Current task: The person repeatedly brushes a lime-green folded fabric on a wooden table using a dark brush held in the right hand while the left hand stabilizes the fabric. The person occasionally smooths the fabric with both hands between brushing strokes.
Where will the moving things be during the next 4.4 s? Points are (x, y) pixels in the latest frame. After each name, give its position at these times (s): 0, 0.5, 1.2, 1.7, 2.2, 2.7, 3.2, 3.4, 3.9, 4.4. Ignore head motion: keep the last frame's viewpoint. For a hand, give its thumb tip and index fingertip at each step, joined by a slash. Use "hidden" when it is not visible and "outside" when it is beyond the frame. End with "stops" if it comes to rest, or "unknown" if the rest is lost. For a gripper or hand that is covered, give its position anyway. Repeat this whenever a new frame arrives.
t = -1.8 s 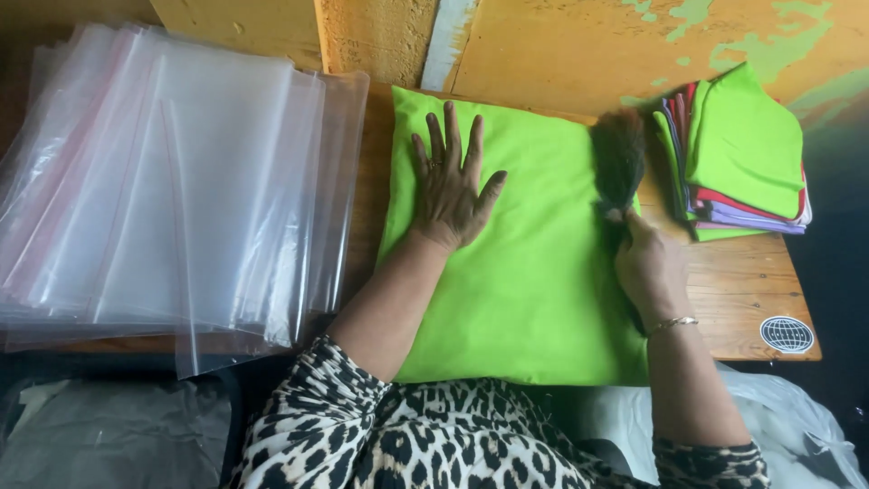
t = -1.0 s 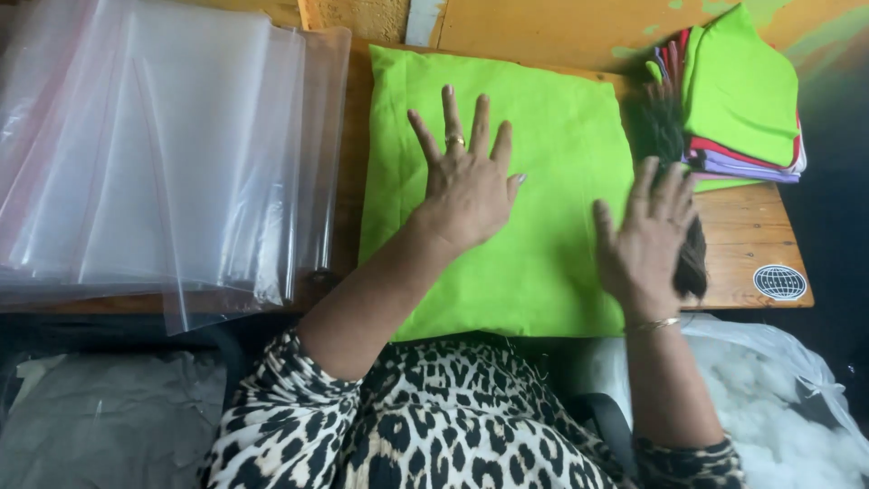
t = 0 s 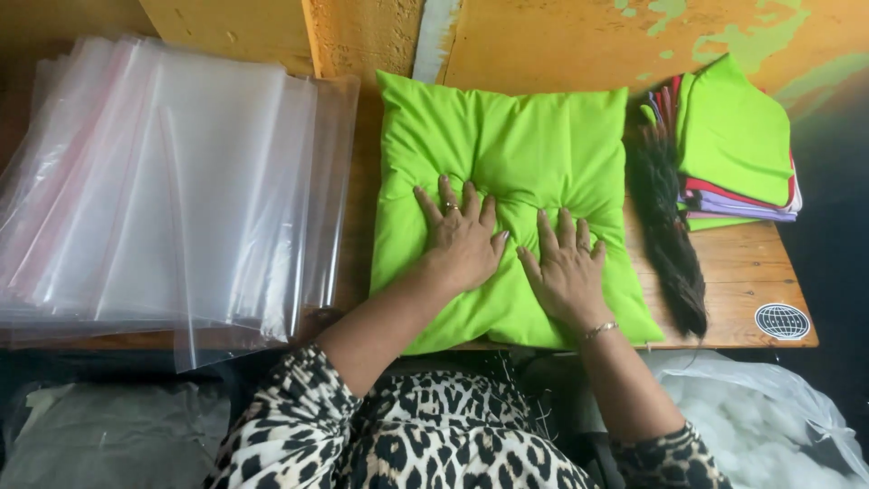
lime-green cushion: (505, 215) (507, 210) (506, 213) (481, 250) stops
dark feather brush: (668, 234) (668, 234) (668, 234) (672, 218) (482, 190) (476, 238) (624, 190) (526, 249) (507, 279) (619, 232)
left hand: (506, 233)/(489, 199) (491, 148)/(474, 116) (494, 185)/(475, 151) (539, 242)/(526, 192) (556, 318)/(544, 288) (541, 283)/(510, 188) (522, 240)/(489, 190) (519, 260)/(501, 211) (513, 218)/(476, 158) (516, 213)/(484, 169)
right hand: (514, 251)/(540, 216) (521, 164)/(540, 144) (522, 199)/(557, 168) (679, 241)/(676, 234) (497, 192)/(471, 184) (533, 243)/(535, 222) (622, 207)/(637, 203) (553, 280)/(552, 277) (513, 325)/(513, 306) (617, 253)/(628, 248)

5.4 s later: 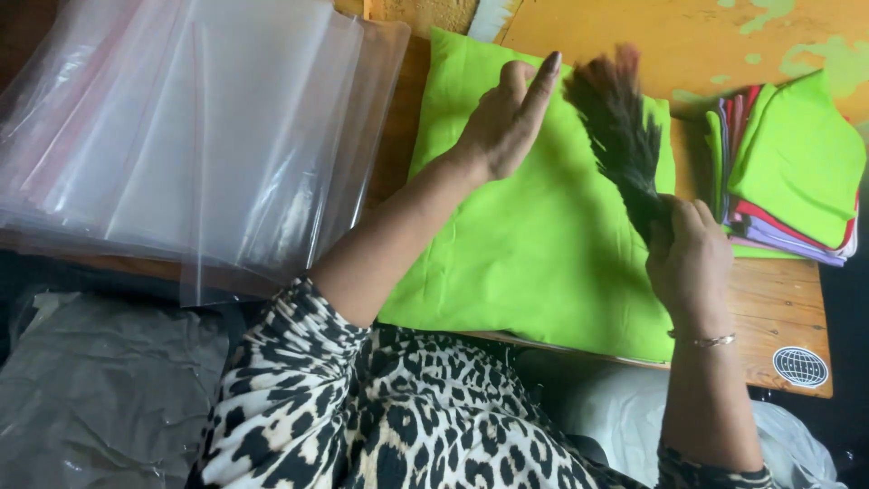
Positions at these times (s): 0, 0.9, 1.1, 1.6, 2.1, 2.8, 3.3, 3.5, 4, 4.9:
lime-green cushion: (536, 204) (538, 203) (540, 200) (545, 196) (532, 203) (525, 203) stops
dark feather brush: (649, 211) (596, 251) (563, 262) (551, 267) (730, 263) (692, 200) (558, 132) (565, 125) (545, 110) (535, 175)
left hand: (554, 66)/(548, 92) (594, 135)/(541, 164) (577, 171)/(536, 150) (578, 140)/(565, 140) (549, 158)/(536, 125) (550, 257)/(564, 221) (548, 302)/(567, 261) (555, 282)/(561, 223) (553, 287)/(559, 223) (553, 277)/(545, 207)
right hand: (665, 221)/(662, 200) (613, 253)/(591, 234) (571, 282)/(546, 254) (545, 276)/(534, 252) (741, 300)/(740, 257) (693, 217)/(697, 197) (571, 141)/(555, 134) (582, 137)/(568, 124) (556, 112)/(541, 99) (546, 185)/(536, 184)

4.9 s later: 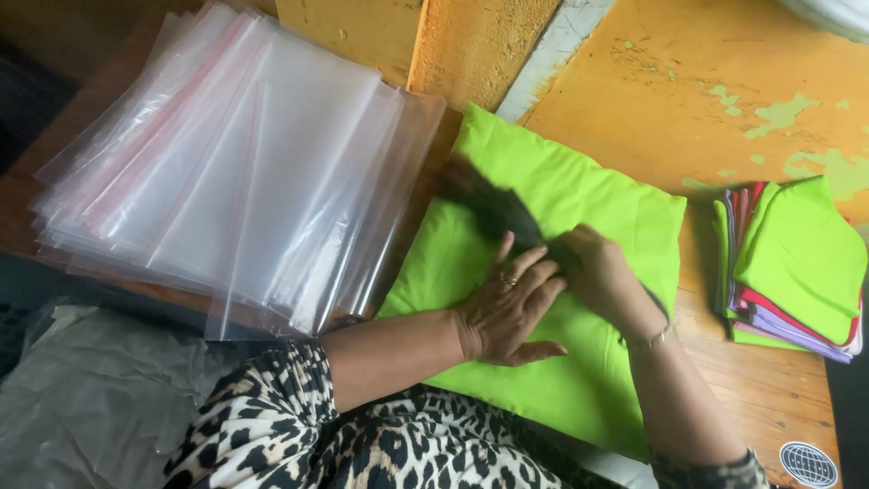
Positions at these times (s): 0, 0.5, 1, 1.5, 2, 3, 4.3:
lime-green cushion: (536, 283) (536, 283) (536, 283) (536, 283) (536, 283) (543, 276) (560, 258)
dark feather brush: (550, 247) (662, 259) (607, 304) (556, 318) (684, 320) (701, 300) (701, 321)
left hand: (564, 353)/(559, 282) (567, 323)/(549, 252) (563, 317)/(537, 245) (556, 307)/(528, 222) (563, 309)/(539, 244) (542, 264)/(512, 235) (462, 222)/(482, 229)
right hand: (559, 259)/(550, 256) (667, 263)/(675, 261) (607, 325)/(611, 322) (560, 335)/(568, 334) (671, 329)/(683, 330) (706, 317)/(725, 322) (695, 350)/(726, 329)

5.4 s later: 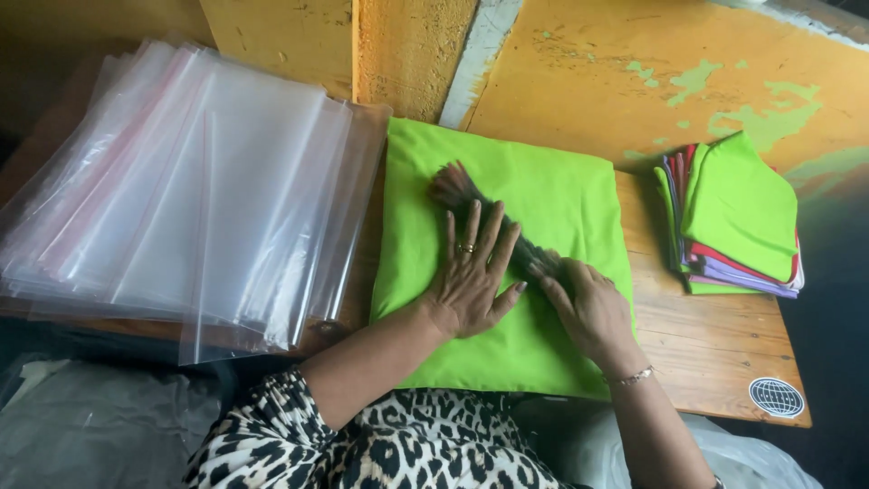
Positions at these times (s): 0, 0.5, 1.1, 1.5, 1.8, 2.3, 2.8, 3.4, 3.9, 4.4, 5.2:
lime-green cushion: (502, 265) (502, 265) (502, 265) (502, 265) (502, 265) (502, 265) (500, 263) (511, 270) (525, 273) (527, 285) (512, 267)
dark feather brush: (532, 258) (655, 253) (544, 195) (501, 256) (651, 262) (632, 279) (639, 329) (579, 255) (631, 290) (528, 300) (537, 283)
left hand: (523, 286)/(516, 225) (526, 305)/(514, 243) (534, 322)/(539, 263) (525, 301)/(508, 230) (516, 287)/(500, 233) (508, 280)/(498, 232) (446, 256)/(450, 261) (559, 301)/(548, 298) (505, 288)/(478, 240) (488, 252)/(485, 213) (490, 247)/(470, 203)
right hand: (544, 282)/(560, 270) (664, 264)/(662, 279) (563, 205)/(548, 191) (506, 299)/(524, 274) (653, 277)/(659, 288) (646, 303)/(643, 306) (630, 345)/(625, 345) (581, 279)/(596, 282) (631, 297)/(636, 275) (540, 343)/(535, 294) (544, 299)/(544, 263)

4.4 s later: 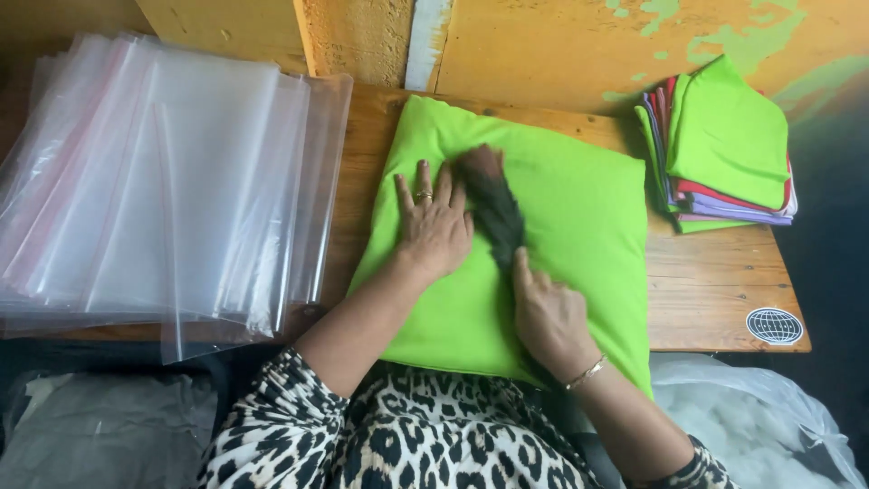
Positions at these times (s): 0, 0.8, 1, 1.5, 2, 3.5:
lime-green cushion: (505, 244) (488, 228) (481, 233) stops
dark feather brush: (513, 261) (518, 242) (541, 247) (461, 226) (637, 216) (617, 273)
left hand: (465, 217)/(458, 177) (467, 211)/(442, 168) (477, 226)/(473, 187) (474, 224)/(428, 151) (488, 211)/(464, 173) (484, 224)/(465, 174)
right hand: (529, 301)/(520, 254) (527, 257)/(523, 220) (557, 276)/(548, 238) (466, 247)/(462, 236) (637, 229)/(643, 215) (609, 301)/(629, 272)

